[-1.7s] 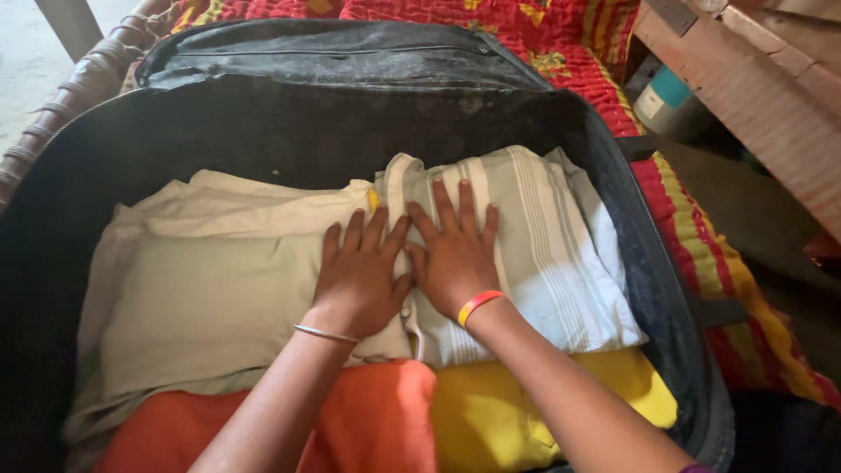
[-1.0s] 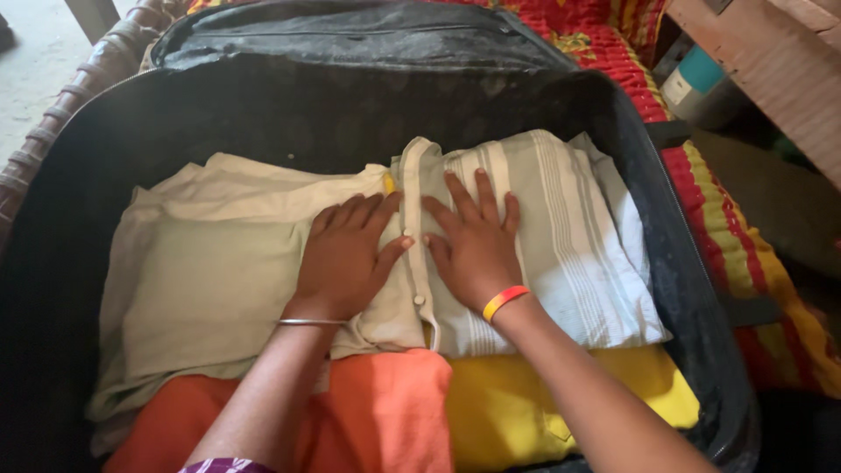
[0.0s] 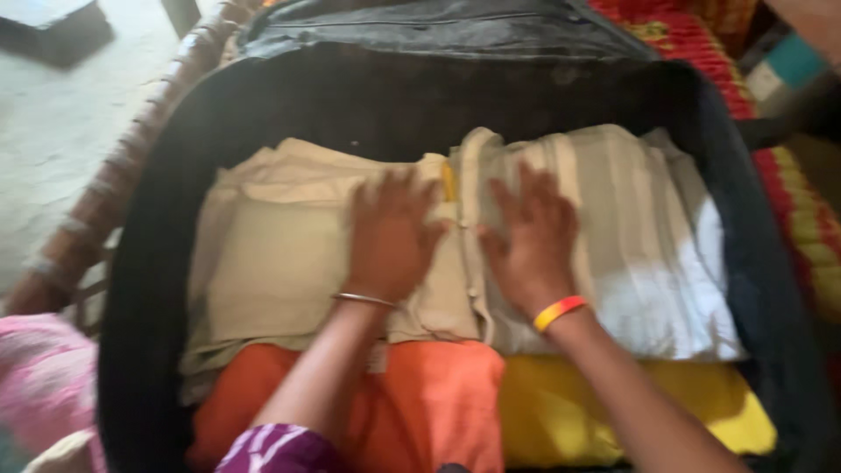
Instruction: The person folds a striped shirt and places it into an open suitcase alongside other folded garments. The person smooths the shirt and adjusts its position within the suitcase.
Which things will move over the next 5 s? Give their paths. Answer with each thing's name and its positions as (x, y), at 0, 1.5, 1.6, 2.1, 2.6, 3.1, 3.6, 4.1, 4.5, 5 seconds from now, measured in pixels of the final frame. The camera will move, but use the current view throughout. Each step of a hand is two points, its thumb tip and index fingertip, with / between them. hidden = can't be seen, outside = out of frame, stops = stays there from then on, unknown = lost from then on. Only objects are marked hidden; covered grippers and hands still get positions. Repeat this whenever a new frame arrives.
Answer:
left hand: (451, 228)/(438, 185) (562, 303)/(544, 223) (552, 293)/(529, 216) (559, 293)/(543, 215) (547, 290)/(535, 206) (530, 268)/(508, 195) (531, 264)/(499, 193) (532, 281)/(513, 210) (583, 305)/(553, 225) (558, 284)/(528, 210)
right hand: (478, 235)/(487, 187) (569, 214)/(596, 168) (585, 205)/(621, 161) (551, 224)/(562, 170) (555, 221)/(566, 170) (575, 201)/(604, 156) (585, 197)/(619, 152) (576, 208)/(604, 164) (558, 226)/(558, 175) (584, 203)/(603, 156)

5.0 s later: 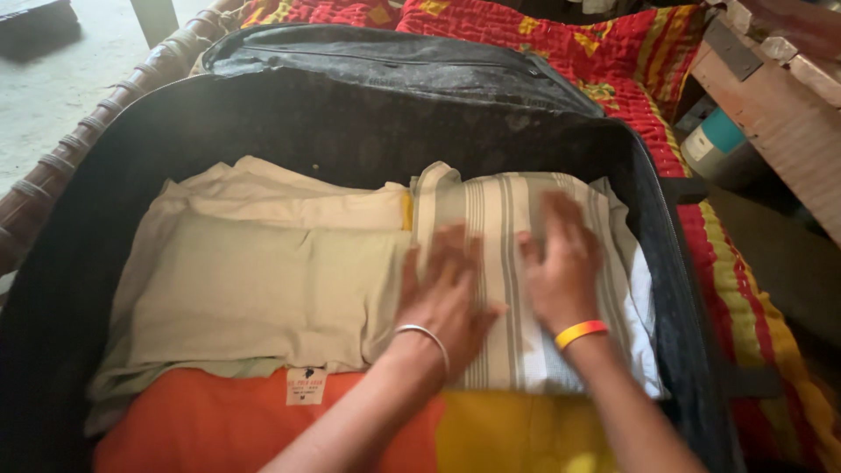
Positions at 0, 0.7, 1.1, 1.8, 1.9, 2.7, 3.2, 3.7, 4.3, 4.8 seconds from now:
left hand: (495, 311)/(471, 240) (497, 315)/(485, 245) (468, 298)/(450, 228) (476, 298)/(451, 227) (488, 306)/(466, 233) (392, 254)/(379, 202) (374, 295)/(367, 229) (373, 314)/(367, 230) (355, 364)/(370, 235) (353, 299)/(355, 213)
right hand: (522, 237)/(540, 195) (488, 249)/(507, 206) (529, 235)/(562, 198) (532, 232)/(562, 196) (518, 241)/(535, 203) (410, 301)/(416, 244) (385, 309)/(389, 248) (370, 337)/(364, 283) (381, 364)/(345, 311) (413, 324)/(394, 316)

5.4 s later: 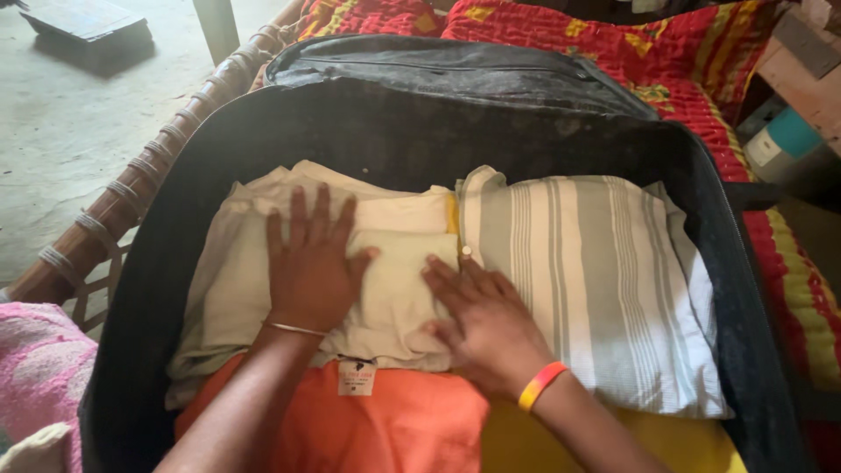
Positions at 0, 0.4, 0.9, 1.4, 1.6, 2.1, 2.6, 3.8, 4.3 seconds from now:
left hand: (375, 250)/(353, 196) (413, 264)/(407, 209) (388, 260)/(390, 203) (336, 228)/(317, 183) (395, 252)/(394, 204) (348, 236)/(331, 193) (373, 250)/(354, 204) (415, 267)/(408, 217) (408, 268)/(409, 218)
right hand: (428, 327)/(426, 271) (426, 328)/(426, 284) (401, 291)/(401, 261) (408, 291)/(435, 233) (399, 301)/(414, 241) (409, 290)/(430, 235) (407, 294)/(428, 234) (407, 305)/(420, 242) (403, 306)/(420, 240)

